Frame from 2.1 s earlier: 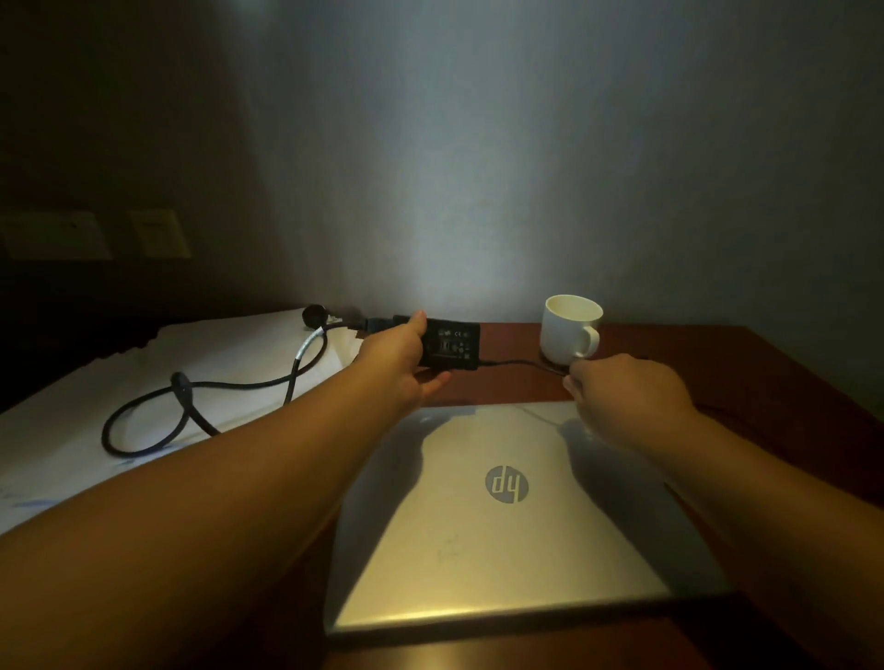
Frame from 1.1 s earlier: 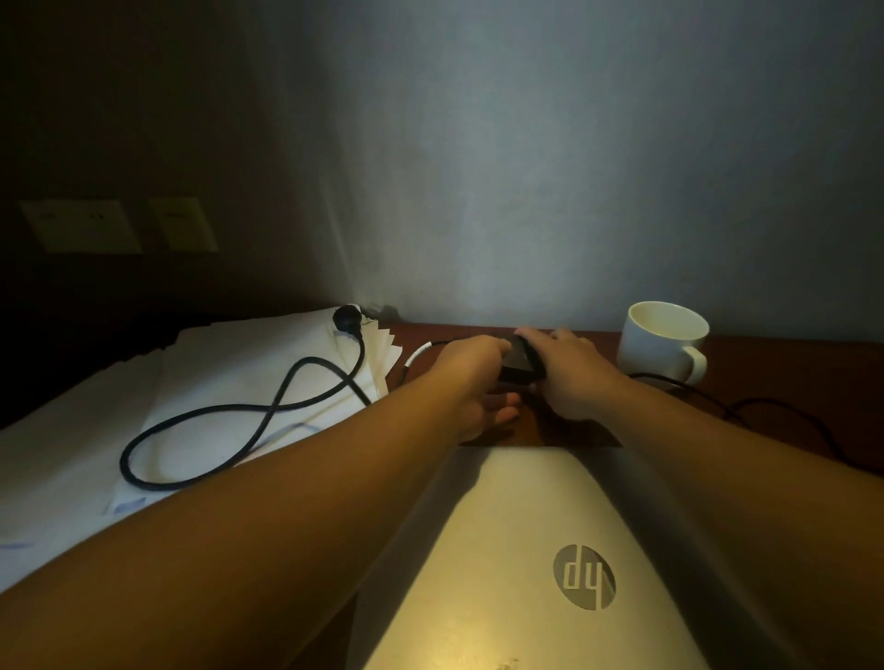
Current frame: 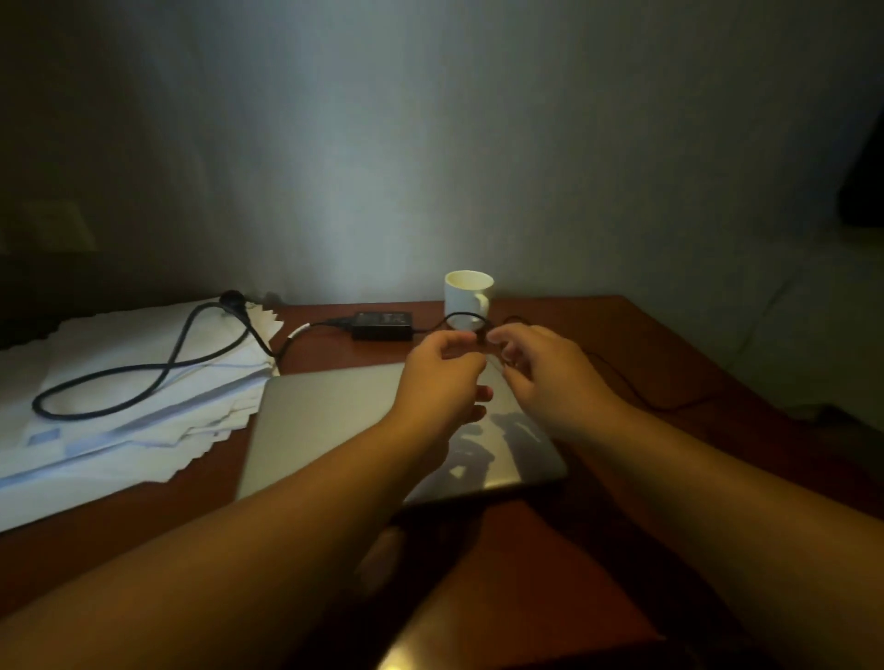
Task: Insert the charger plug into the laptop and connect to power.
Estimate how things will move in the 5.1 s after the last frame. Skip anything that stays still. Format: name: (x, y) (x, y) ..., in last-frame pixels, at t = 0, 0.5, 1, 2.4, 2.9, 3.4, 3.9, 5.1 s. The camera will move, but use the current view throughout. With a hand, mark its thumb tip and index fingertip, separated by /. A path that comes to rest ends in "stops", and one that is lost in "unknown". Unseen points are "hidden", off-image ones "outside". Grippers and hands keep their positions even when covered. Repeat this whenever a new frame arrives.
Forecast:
left hand: (478, 355)/(479, 333) (581, 441)/(585, 414) (618, 483)/(626, 459) (569, 395)/(611, 442) (561, 373)/(599, 386) (533, 285)/(551, 289) (542, 389)/(529, 373) (501, 363)/(487, 349)
right hand: (502, 368)/(483, 332) (644, 450)/(639, 412) (702, 475)/(685, 427) (595, 343)/(574, 361) (591, 310)/(535, 355) (576, 426)/(551, 454) (605, 320)/(582, 329) (542, 350)/(532, 361)

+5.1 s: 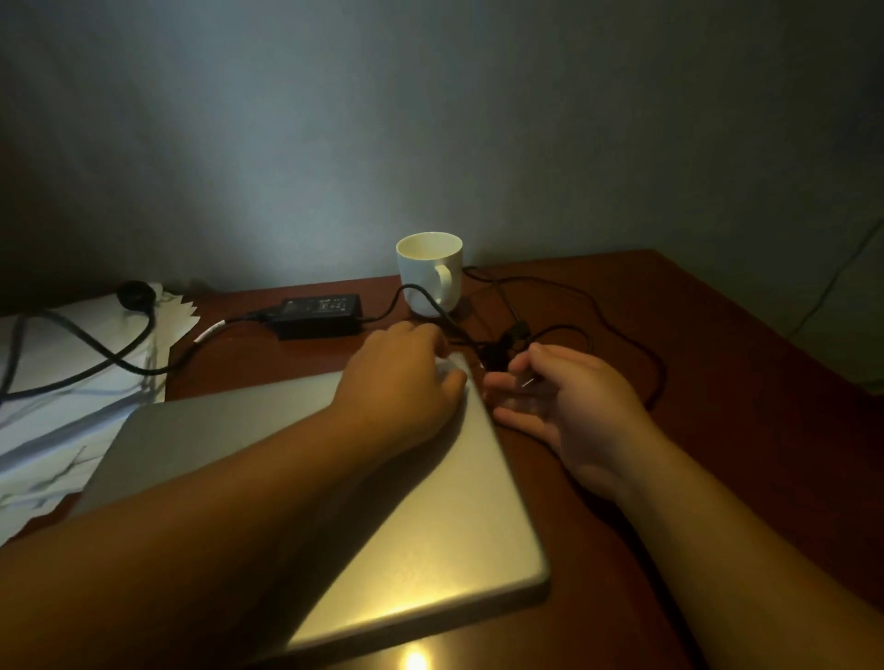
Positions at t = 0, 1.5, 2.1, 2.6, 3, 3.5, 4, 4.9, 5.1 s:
black laptop charger with cables: (319, 315) (325, 314) (320, 314) (320, 315) (314, 315) (314, 315) (311, 313) (289, 311) (286, 306)
silver HP laptop: (352, 497) (396, 493) (391, 517) (383, 539) (381, 540) (354, 505) stops
left hand: (467, 369)/(450, 346) (504, 297)/(496, 347) (500, 304)/(488, 357) (502, 331)/(483, 378) (493, 340)/(479, 384) (446, 340)/(430, 262) (475, 354)/(446, 356) (412, 240)/(402, 240) (385, 198)/(379, 207)
right hand: (526, 350)/(508, 369) (528, 341)/(516, 335) (540, 344)/(504, 333) (559, 339)/(537, 334) (590, 316)/(569, 303) (530, 318)/(602, 235) (539, 356)/(546, 331) (568, 197)/(563, 196) (548, 161)/(541, 162)

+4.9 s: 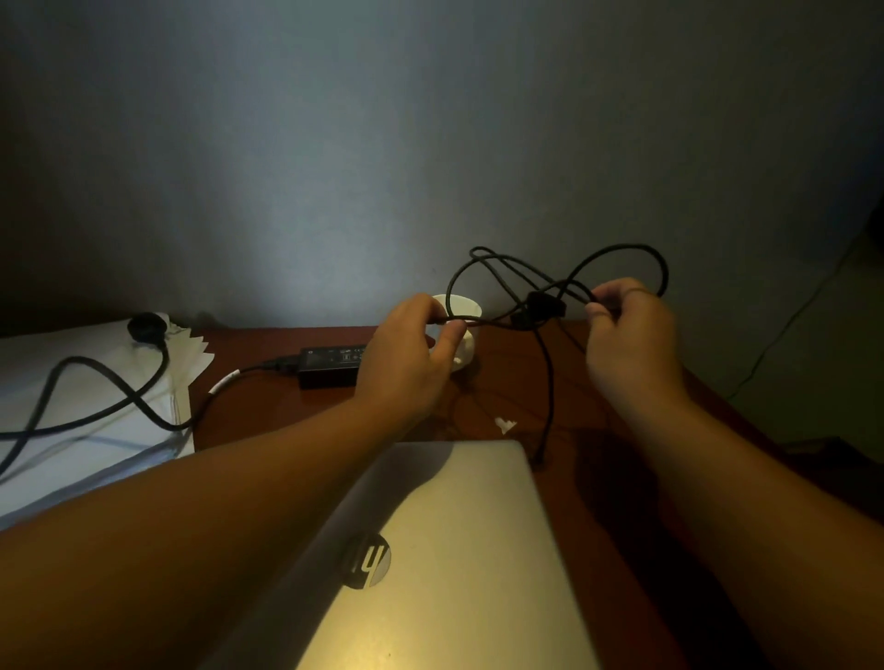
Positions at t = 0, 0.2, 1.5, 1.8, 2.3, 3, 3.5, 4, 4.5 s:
black laptop charger with cables: (331, 366) (323, 359) (442, 289) (315, 360) (319, 367) (319, 367) (319, 367) (319, 367) (172, 438)
left hand: (462, 319)/(451, 317) (438, 279)/(427, 283) (389, 313)/(375, 269) (399, 338)/(395, 287) (409, 357)/(403, 315) (112, 402)/(105, 298) outside (33, 337)/(38, 298) (4, 333)/(28, 329)
right hand: (593, 298)/(590, 298) (576, 266)/(571, 266) (478, 303)/(479, 288) (497, 330)/(484, 315) (516, 335)/(511, 322) (203, 360)/(193, 302) (100, 354)/(98, 325) (144, 330)/(155, 279) (138, 308)/(145, 320)

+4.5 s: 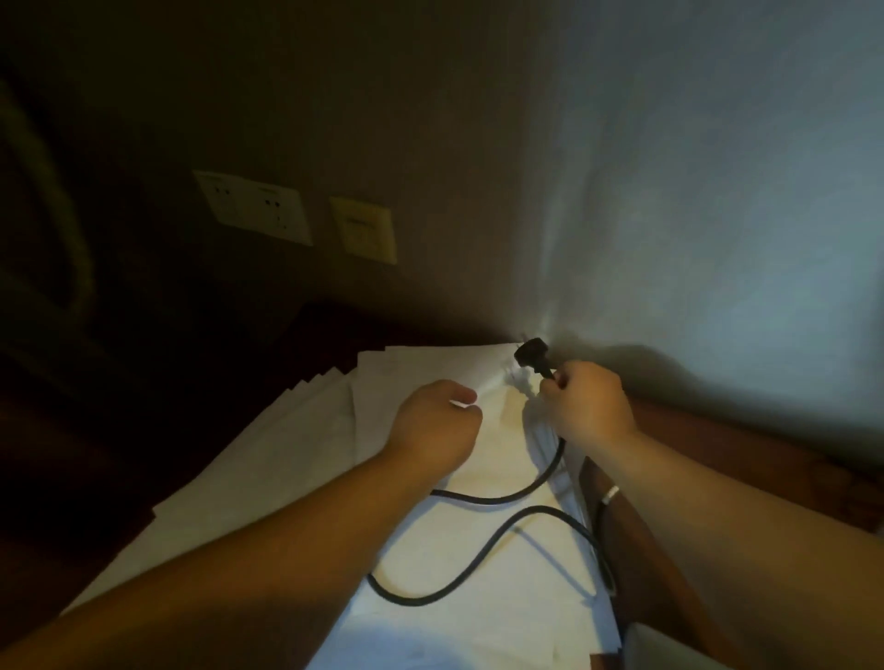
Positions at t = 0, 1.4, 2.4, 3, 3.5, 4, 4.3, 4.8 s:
black laptop charger with cables: (546, 510) (709, 477) (307, 416) (307, 415) (307, 416) (330, 424) (338, 428) (350, 450)
left hand: (470, 415)/(475, 398) (330, 280)/(344, 293) (276, 248)/(290, 272) (264, 237)/(274, 261) (263, 228)/(264, 251) (266, 222)/(269, 243) (267, 224)/(267, 240) (286, 291)/(268, 295)
right hand: (550, 378)/(557, 398) (344, 361)/(321, 360) (295, 333)/(292, 325) (272, 360)/(252, 348) (270, 361)/(255, 348) (283, 353)/(261, 342) (287, 356)/(257, 346) (326, 407)/(335, 403)

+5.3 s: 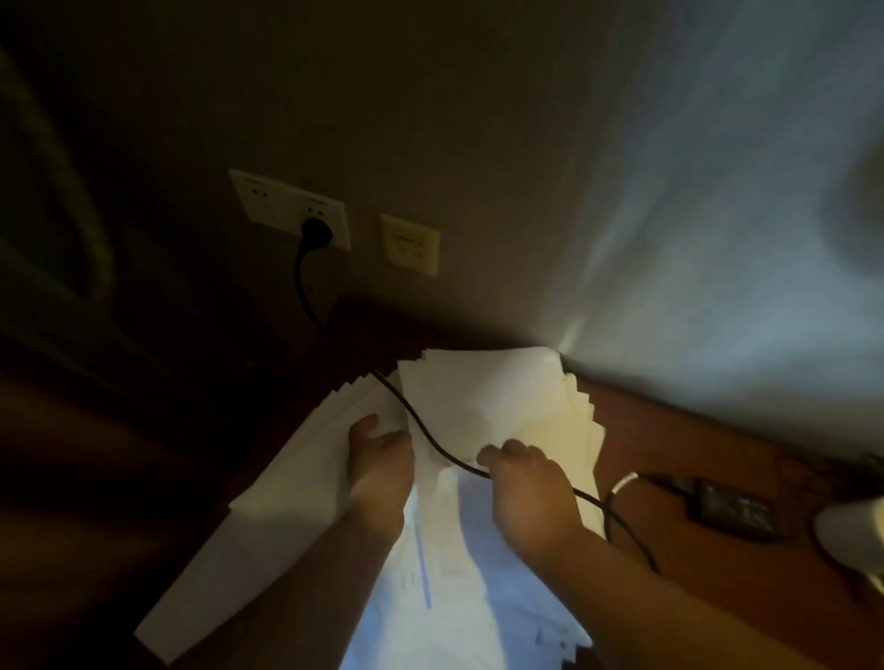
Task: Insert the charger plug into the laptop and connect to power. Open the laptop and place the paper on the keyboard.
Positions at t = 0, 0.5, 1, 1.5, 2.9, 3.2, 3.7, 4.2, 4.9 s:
black laptop charger with cables: (732, 510) (746, 515) (747, 515) (747, 498) (741, 510) stops
left hand: (412, 435)/(385, 415) (503, 437)/(519, 429) (524, 351)/(537, 335) (518, 341)/(531, 353) (723, 629)/(710, 574) outside outside outside outside
right hand: (505, 489)/(481, 470) (541, 453)/(523, 421) (642, 558)/(631, 562) (659, 414)/(645, 386) (709, 641)/(756, 567) outside/(757, 647) outside outside outside

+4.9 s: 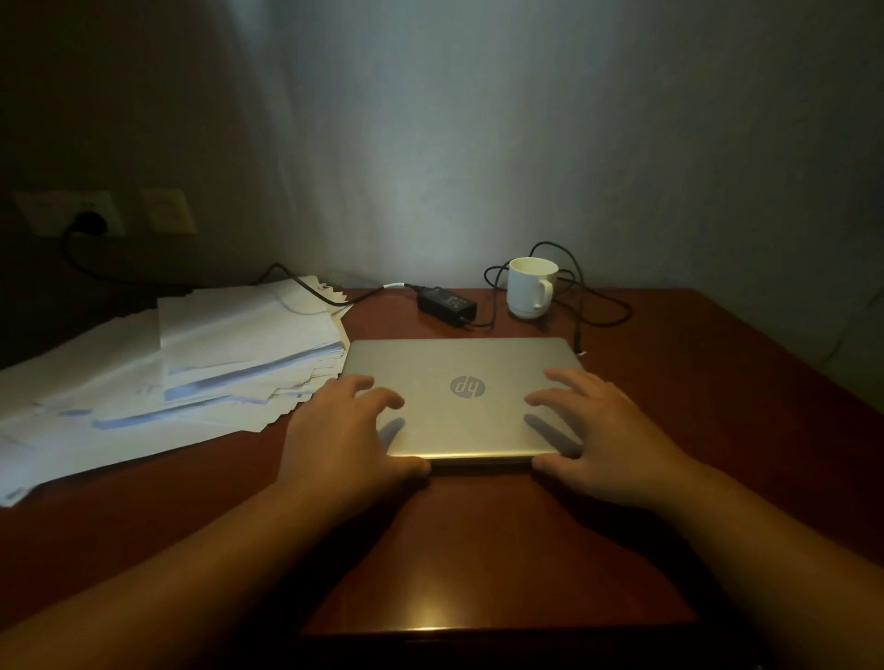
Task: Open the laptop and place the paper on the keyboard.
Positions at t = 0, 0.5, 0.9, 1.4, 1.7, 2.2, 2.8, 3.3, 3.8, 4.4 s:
silver HP laptop: (467, 392) (468, 391) (470, 393) (479, 390) (478, 377) (469, 345) stops
left hand: (438, 456)/(405, 389) (432, 455)/(429, 420) (447, 487)/(445, 477) (437, 468)/(452, 453) (432, 450)/(443, 446) (408, 433)/(425, 427) (405, 427)/(422, 418) (406, 468)/(408, 407) (376, 461)/(366, 406) (202, 353)/(189, 324)
right hand: (524, 458)/(518, 388) (516, 442)/(502, 419) (532, 447)/(513, 429) (540, 396)/(536, 362) (525, 339)/(527, 310) (490, 276)/(496, 223) (472, 291)/(465, 214) (444, 336)/(439, 269) (362, 395)/(357, 332) (230, 384)/(229, 318)

